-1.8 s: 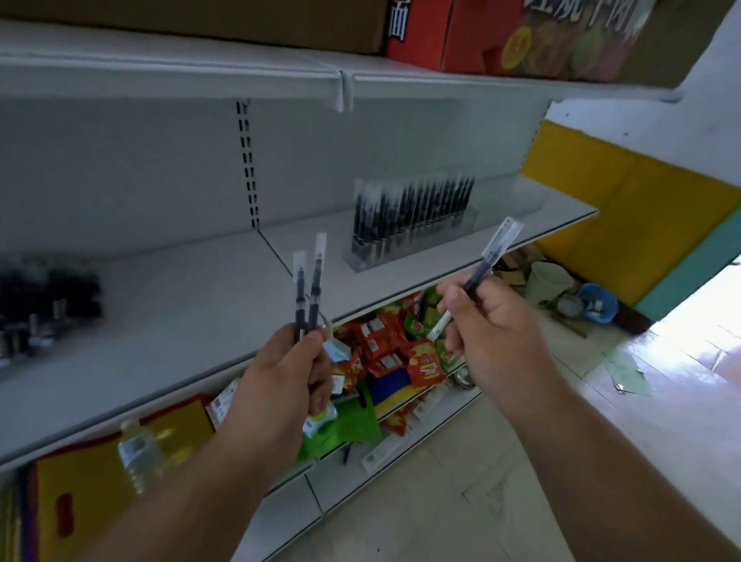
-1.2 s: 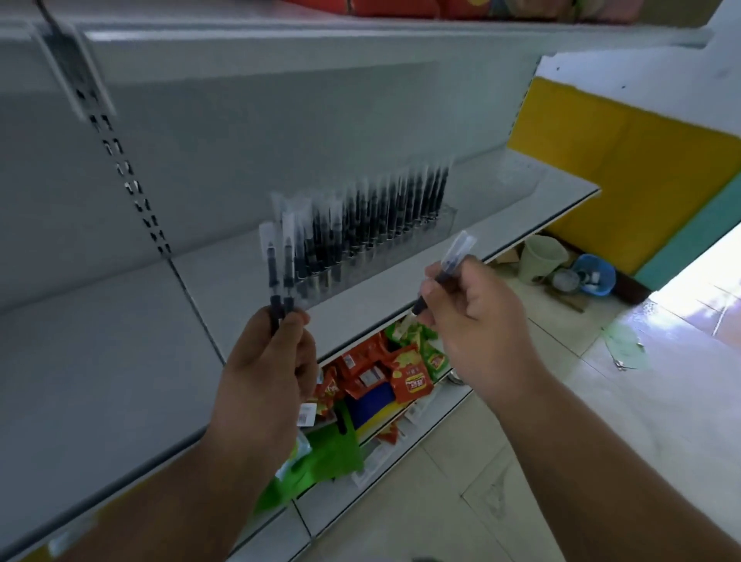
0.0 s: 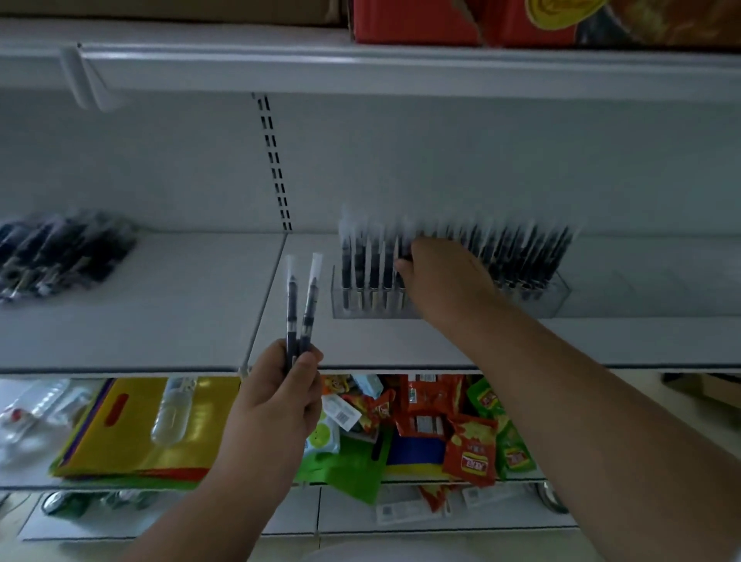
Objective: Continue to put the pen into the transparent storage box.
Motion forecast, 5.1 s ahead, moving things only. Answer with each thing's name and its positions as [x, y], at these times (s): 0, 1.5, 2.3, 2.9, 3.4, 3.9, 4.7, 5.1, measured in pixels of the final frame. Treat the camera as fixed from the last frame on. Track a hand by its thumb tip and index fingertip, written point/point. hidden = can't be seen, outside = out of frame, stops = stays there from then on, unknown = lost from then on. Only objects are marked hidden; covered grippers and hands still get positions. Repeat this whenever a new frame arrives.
black pen with clear cap: [310, 306] [421, 263] hidden hidden hidden hidden hidden hidden
black pen with clear cap: [292, 309] [330, 314] [475, 252] [436, 259] hidden hidden hidden hidden
left hand: [309, 357]/[321, 364] [346, 360]/[361, 365] [362, 311]/[376, 313] [382, 318]/[388, 288] [394, 324]/[388, 296] [284, 420]/[269, 395] outside outside
right hand: [407, 254]/[421, 272] [416, 254]/[437, 273] [490, 225]/[492, 248] [431, 253]/[449, 272] [435, 289]/[446, 265] [316, 333]/[312, 287] outside outside

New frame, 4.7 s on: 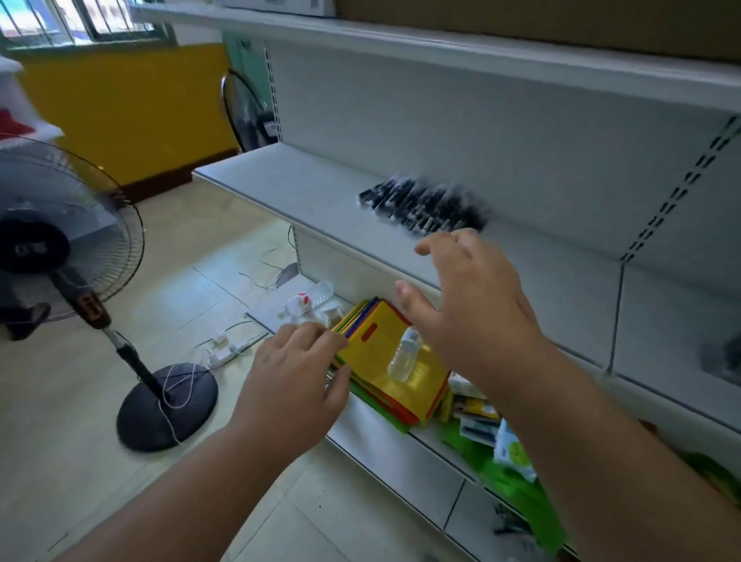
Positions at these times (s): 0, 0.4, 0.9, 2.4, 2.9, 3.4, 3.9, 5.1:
black pen with clear cap: hidden hidden hidden hidden [397, 194] [432, 169] [572, 228] outside
black pen with clear cap: hidden hidden hidden [367, 180] [351, 139] [369, 160] [473, 222] outside
black pen with clear cap: hidden hidden hidden [363, 181] [346, 149] [364, 167] [462, 234] outside
left hand: [342, 365]/[341, 348] [346, 275]/[346, 270] [357, 218]/[360, 212] [356, 188]/[353, 193] [332, 164]/[322, 173] [351, 184]/[337, 188] [444, 245]/[428, 251] outside
right hand: [401, 278]/[417, 250] [385, 207]/[397, 188] [384, 183]/[400, 171] [376, 166]/[394, 168] [390, 203]/[398, 205] [406, 194]/[414, 187] [533, 243]/[537, 236] outside

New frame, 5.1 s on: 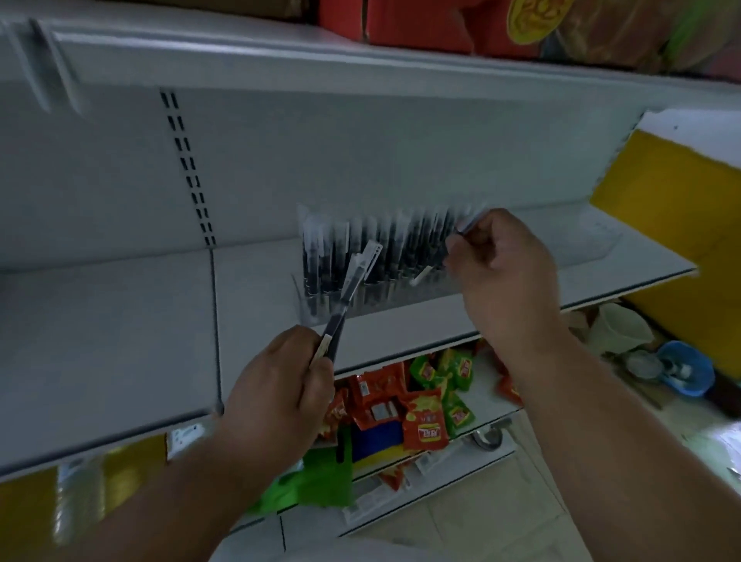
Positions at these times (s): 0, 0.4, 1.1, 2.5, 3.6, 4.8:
black pen with clear cap: [449, 247] [411, 249] hidden hidden hidden hidden
black pen with clear cap: [348, 298] [387, 307] [433, 274] hidden hidden hidden
black pen with clear cap: [342, 309] [385, 320] [439, 296] [483, 227] [438, 246] hidden
left hand: [325, 357]/[318, 380] [389, 373]/[390, 397] [445, 332]/[444, 357] [434, 310]/[424, 314] [406, 317]/[390, 285] outside
right hand: [453, 236]/[458, 248] [408, 244]/[429, 256] [431, 290]/[433, 286] [485, 207]/[489, 230] [430, 244]/[447, 259] [30, 505]/[22, 415]

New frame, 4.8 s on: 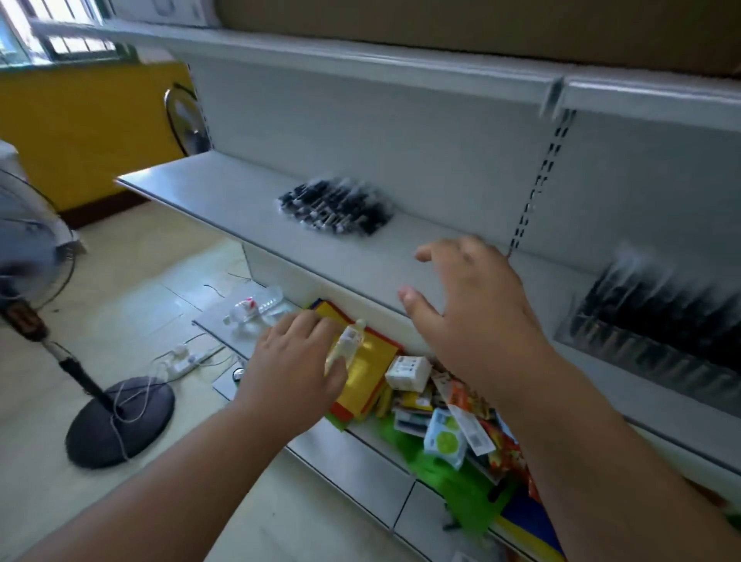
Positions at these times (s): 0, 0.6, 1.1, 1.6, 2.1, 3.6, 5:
black pen with clear cap: hidden hidden hidden hidden hidden [313, 197] [476, 278]
black pen with clear cap: hidden hidden hidden hidden [287, 181] [265, 153] [406, 257]
black pen with clear cap: hidden hidden hidden hidden [283, 179] [257, 157] [391, 256]
left hand: [341, 360]/[336, 338] [259, 257]/[264, 240] [258, 213]/[262, 201] [280, 196]/[278, 188] [278, 189]/[272, 186] [241, 172]/[258, 176] [378, 282]/[375, 289]
right hand: [403, 285]/[416, 252] [273, 207]/[292, 187] [268, 169]/[287, 158] [280, 179]/[302, 174] [282, 173]/[304, 172] [306, 212]/[308, 212] [488, 329]/[495, 338]

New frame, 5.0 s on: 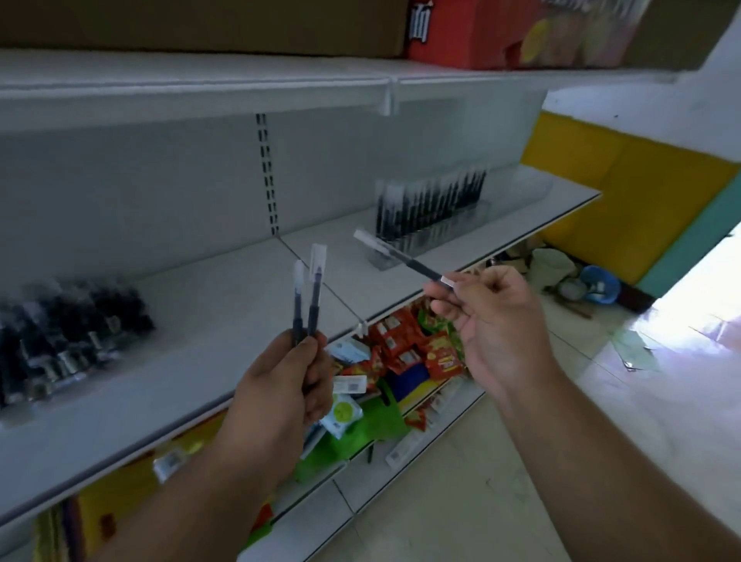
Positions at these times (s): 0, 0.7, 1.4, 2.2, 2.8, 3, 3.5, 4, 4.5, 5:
black pen with clear cap: [405, 260] [545, 215] [493, 166] [456, 195] hidden hidden hidden hidden hidden hidden
black pen with clear cap: [315, 297] [463, 229] [462, 216] [457, 225] [485, 215] [495, 209] [494, 173] [474, 194] hidden hidden
black pen with clear cap: [298, 309] [452, 234] [458, 224] [454, 233] [471, 226] [486, 224] [462, 227] [464, 232] [495, 208] [504, 168]
left hand: [308, 343]/[324, 348] [455, 257]/[463, 266] [467, 243]/[481, 246] [466, 252]/[478, 255] [482, 244]/[492, 248] [493, 240]/[506, 244] [471, 246]/[486, 251] [473, 249]/[489, 253] [502, 225]/[508, 233] [477, 234]/[454, 221]
right hand: [451, 281]/[475, 280] [549, 225]/[539, 223] [486, 177]/[495, 182] [459, 202]/[469, 213] [493, 202]/[493, 209] [498, 197]/[505, 203] [494, 162]/[500, 166] [472, 186]/[480, 189] [496, 195]/[497, 202] [501, 158]/[505, 159]

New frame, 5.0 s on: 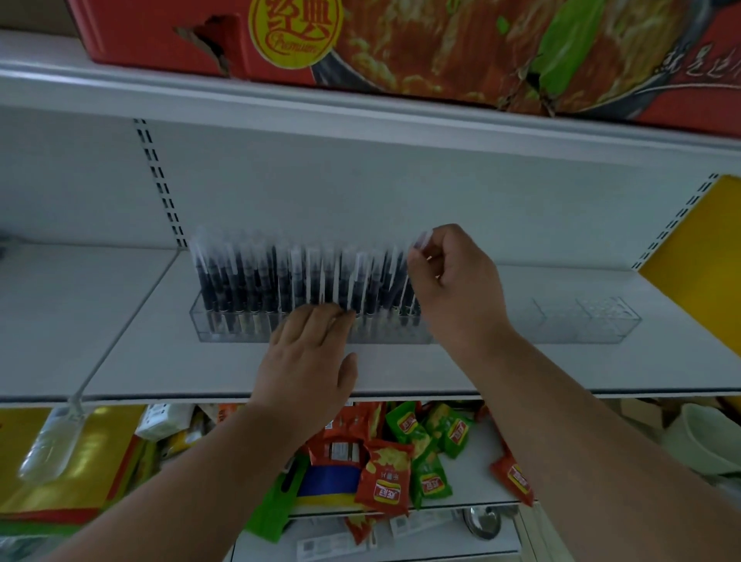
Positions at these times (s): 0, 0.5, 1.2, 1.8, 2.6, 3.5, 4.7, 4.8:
black pen with clear cap: [413, 269] [389, 295] hidden hidden hidden hidden hidden hidden
left hand: [348, 353]/[342, 317] [342, 353]/[341, 315] [235, 418]/[230, 380] outside outside outside outside outside
right hand: [414, 249]/[418, 254] [385, 287]/[397, 295] [257, 340]/[272, 297] outside outside outside outside outside

